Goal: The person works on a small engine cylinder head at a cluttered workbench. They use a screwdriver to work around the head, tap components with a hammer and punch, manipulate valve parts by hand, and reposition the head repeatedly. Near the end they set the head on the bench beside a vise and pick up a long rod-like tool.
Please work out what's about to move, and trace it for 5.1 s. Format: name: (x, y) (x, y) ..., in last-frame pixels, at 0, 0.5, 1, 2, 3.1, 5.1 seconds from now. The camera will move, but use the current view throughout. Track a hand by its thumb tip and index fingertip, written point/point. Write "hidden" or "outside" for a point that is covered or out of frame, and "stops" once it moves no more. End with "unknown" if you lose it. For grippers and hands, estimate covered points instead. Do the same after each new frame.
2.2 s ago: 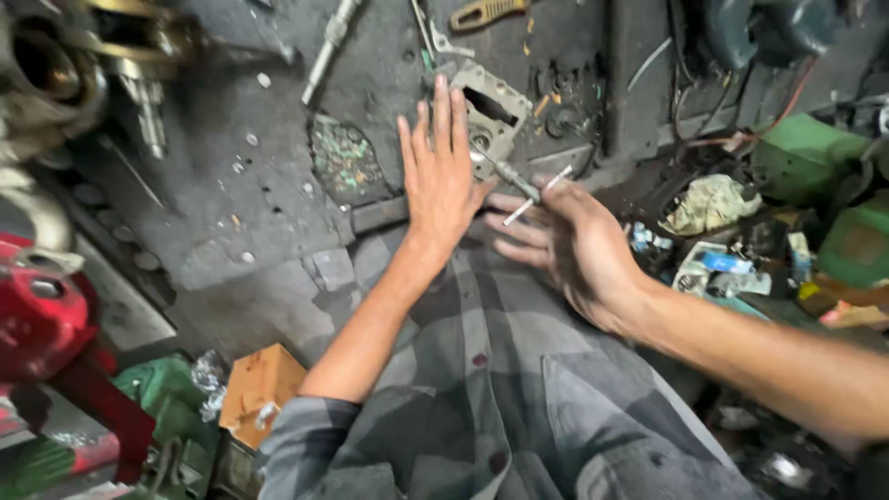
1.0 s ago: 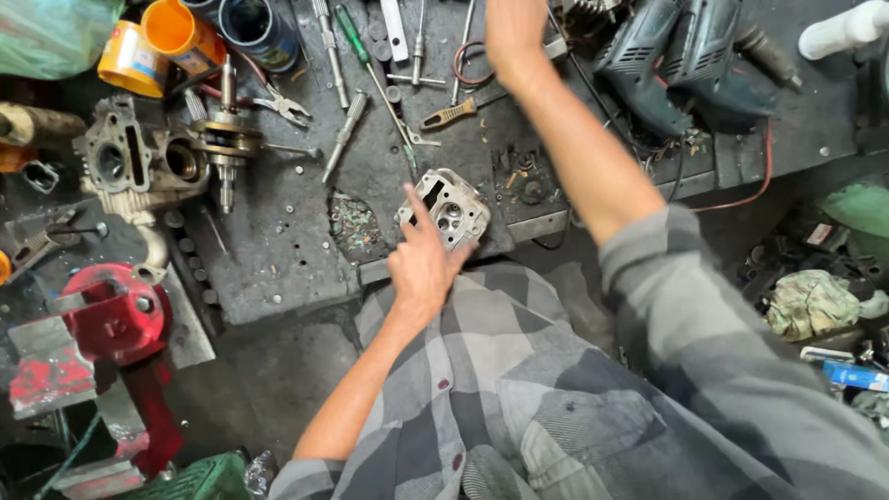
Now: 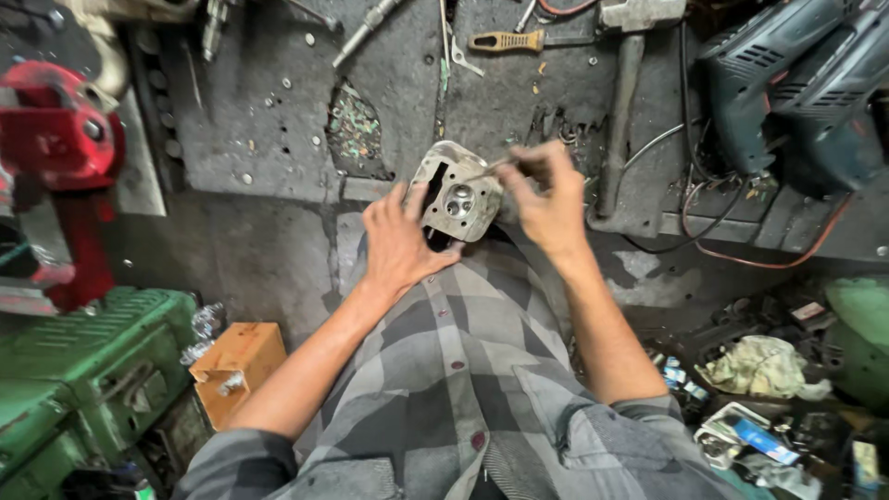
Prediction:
small aluminium cylinder head: (457, 194) (445, 193) (431, 208) (435, 200) (436, 199) (446, 194)
engine valve with thin stem: (489, 171) (482, 183) (447, 214) (444, 213) (441, 218) (704, 316)
left hand: (457, 248)/(420, 179) (430, 229)/(424, 209) (424, 237)/(414, 209) (431, 225)/(433, 200) stops
right hand: (499, 171)/(515, 158) (477, 188)/(490, 177) (451, 214)/(459, 209) (450, 234)/(440, 222) (438, 239)/(438, 225) (649, 265)/(726, 268)

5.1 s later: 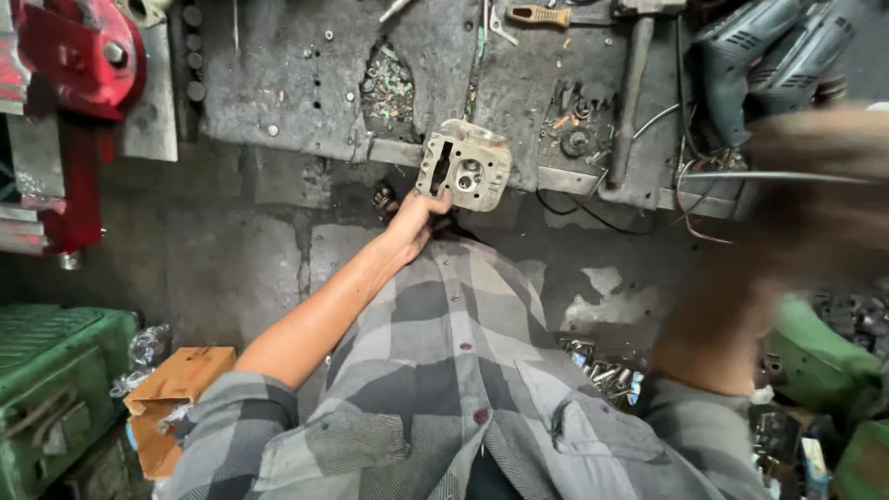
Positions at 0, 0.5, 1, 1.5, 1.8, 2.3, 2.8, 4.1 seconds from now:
small aluminium cylinder head: (464, 167) (459, 168) (460, 167) (460, 167) (460, 165) (460, 163) (464, 165) (453, 140)
engine valve with thin stem: (778, 176) (473, 172) (473, 180) (465, 177) hidden hidden hidden hidden
left hand: (451, 199)/(451, 181) (448, 205)/(446, 190) (448, 205)/(448, 181) (448, 202)/(447, 178) (448, 202)/(447, 180) (448, 204)/(446, 181) (451, 196)/(446, 173) (441, 137)/(403, 114)
right hand: (727, 137)/(794, 132) (473, 174)/(497, 178) (473, 200)/(477, 181) (466, 200)/(464, 184) (465, 196)/(468, 184) (465, 196)/(469, 187) (854, 108)/(877, 124) (494, 90)/(495, 73)

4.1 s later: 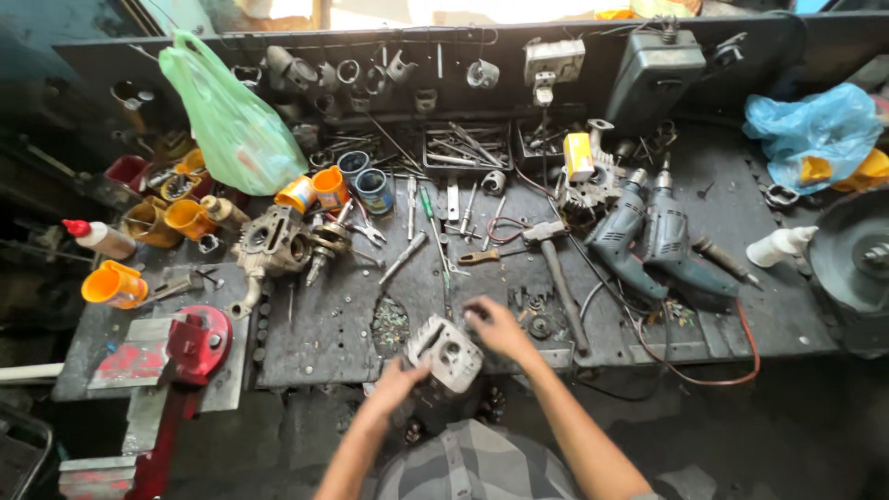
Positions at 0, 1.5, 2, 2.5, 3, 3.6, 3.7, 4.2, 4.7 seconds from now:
small aluminium cylinder head: (444, 356) (453, 331) (453, 331) (453, 331) (450, 332) (448, 334) (448, 336) (439, 310) (443, 285)
engine valve with thin stem: hidden hidden hidden (458, 356) (464, 326) (453, 329) (448, 331) hidden hidden
left hand: (434, 355)/(407, 346) (259, 273)/(266, 264) (184, 255)/(185, 238) (440, 399)/(450, 389) (450, 376)/(417, 329) (445, 374)/(416, 316) (445, 374)/(415, 318) (455, 326)/(422, 290) (452, 287)/(427, 272)
right hand: (464, 313)/(462, 303) (497, 333)/(491, 313) (515, 410)/(510, 385) (464, 369)/(458, 351) (463, 328)/(474, 325) (454, 336)/(455, 327) (458, 343)/(451, 329) (461, 300)/(458, 287) (450, 249)/(458, 261)

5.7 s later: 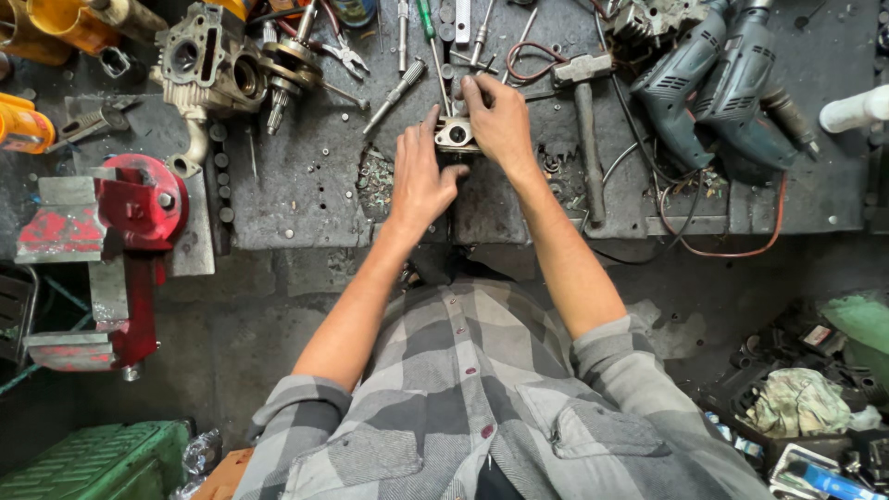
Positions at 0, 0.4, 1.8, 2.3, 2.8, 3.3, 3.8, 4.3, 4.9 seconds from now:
small aluminium cylinder head: (457, 133) (457, 132) (463, 131) (466, 144) (463, 178) (460, 178) (465, 178) (446, 180) (428, 176)
left hand: (463, 168)/(433, 103) (463, 175)/(430, 108) (479, 183)/(440, 107) (459, 170)/(444, 121) (441, 229)/(446, 187) (439, 231)/(440, 186) (439, 228)/(440, 182) (422, 203)/(435, 200) (425, 203)/(425, 198)
right hand: (465, 79)/(464, 91) (465, 80)/(466, 91) (485, 76)/(480, 91) (485, 91)/(471, 90) (474, 218)/(460, 173) (471, 226)/(464, 182) (474, 227)/(499, 179) (470, 214)/(482, 188) (435, 186)/(444, 171)

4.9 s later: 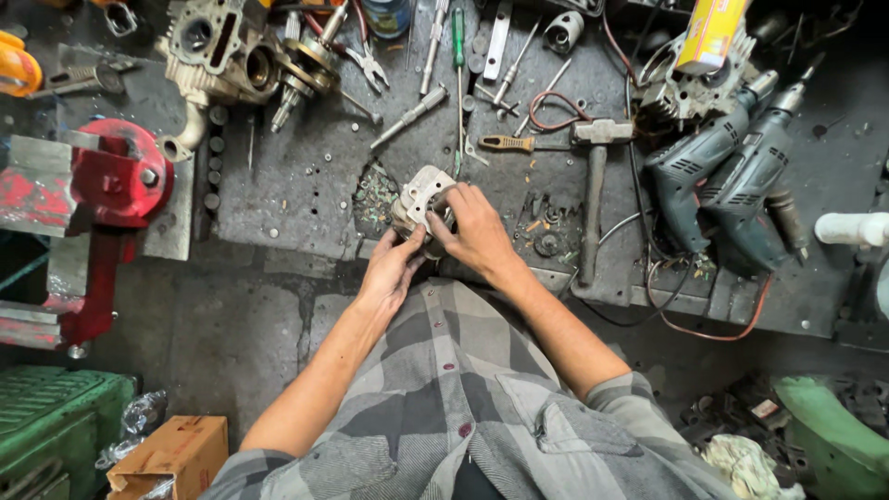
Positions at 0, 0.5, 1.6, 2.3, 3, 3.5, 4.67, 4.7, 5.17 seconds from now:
small aluminium cylinder head: (426, 203) (443, 210) (388, 253) (193, 263) (167, 253) (140, 249) (173, 244) (183, 245) (201, 248)
red bench vise with rod handle: (76, 229) (76, 229) (76, 229) (76, 229) (112, 237) (113, 218) (94, 224) (89, 226) (107, 221)
left hand: (419, 229)/(420, 222) (421, 226)/(418, 207) (364, 278)/(345, 235) (6, 377)/(23, 359) (200, 371)/(146, 352) (230, 352)/(166, 333) (195, 351)/(130, 337) (199, 363)/(129, 346) (179, 347)/(101, 345)
right hand: (432, 220)/(444, 206) outside (466, 184)/(450, 161) (203, 258)/(211, 239) (173, 250)/(182, 244) (159, 240)/(162, 243) (197, 236)/(194, 226) (206, 238)/(202, 225) (210, 238)/(215, 226)

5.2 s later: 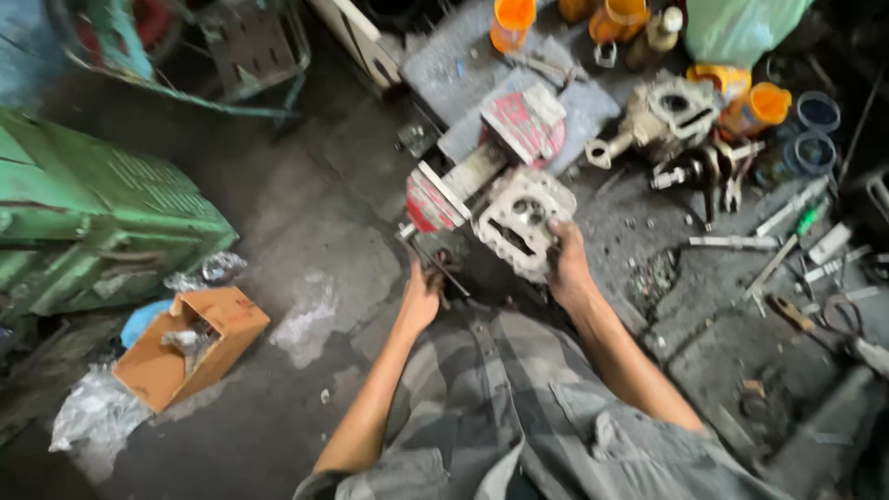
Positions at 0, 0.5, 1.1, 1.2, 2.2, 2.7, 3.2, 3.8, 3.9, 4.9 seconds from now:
small aluminium cylinder head: (525, 222) (523, 221) (509, 216) (510, 217) (501, 194) (495, 193) (484, 186) (473, 181) stops
left hand: (433, 271)/(397, 231) (402, 232)/(371, 204) (434, 257)/(433, 248) (439, 270)/(426, 251) (350, 182)/(292, 147) (444, 302)/(422, 251) (368, 214)/(334, 179) (363, 225)/(350, 182) (354, 204)/(335, 165) (366, 195)/(342, 157)
right hand: (553, 225)/(540, 214) (551, 224)/(529, 215) (537, 220)/(521, 208) (537, 221)/(521, 208) (528, 200)/(505, 190) (523, 202)/(507, 188) (513, 191)/(496, 180) (503, 185)/(487, 176) (503, 184)/(487, 175) (505, 180)/(490, 169)

